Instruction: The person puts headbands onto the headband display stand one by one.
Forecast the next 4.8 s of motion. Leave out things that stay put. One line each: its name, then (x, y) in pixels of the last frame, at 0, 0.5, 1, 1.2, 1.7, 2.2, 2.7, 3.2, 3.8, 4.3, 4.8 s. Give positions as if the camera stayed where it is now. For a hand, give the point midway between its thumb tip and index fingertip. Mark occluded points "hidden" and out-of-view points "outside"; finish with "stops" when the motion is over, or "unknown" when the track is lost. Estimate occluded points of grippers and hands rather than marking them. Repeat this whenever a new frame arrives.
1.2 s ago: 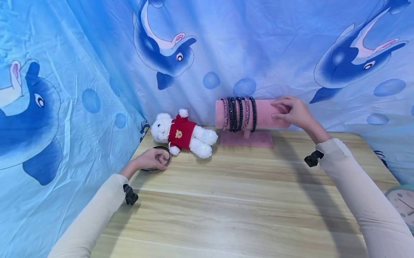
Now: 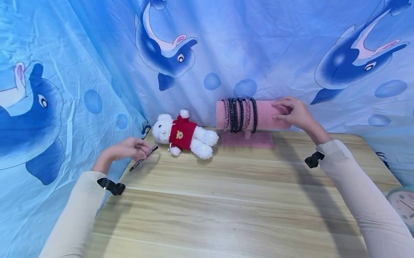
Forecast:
pink beaded black headband: (145, 157) (147, 152) (152, 143) (155, 141) (166, 130) (183, 116) (201, 109) (211, 110) (216, 114) stops
left hand: (142, 154) (138, 147) (144, 139) (146, 136) (155, 127) (173, 113) (192, 106) (205, 107) (211, 110) (212, 112) (213, 109)

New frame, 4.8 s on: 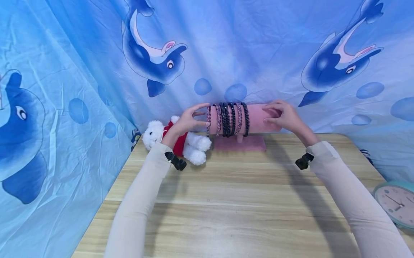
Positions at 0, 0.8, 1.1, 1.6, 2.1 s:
left hand: (205, 114) (208, 115) (211, 116) stops

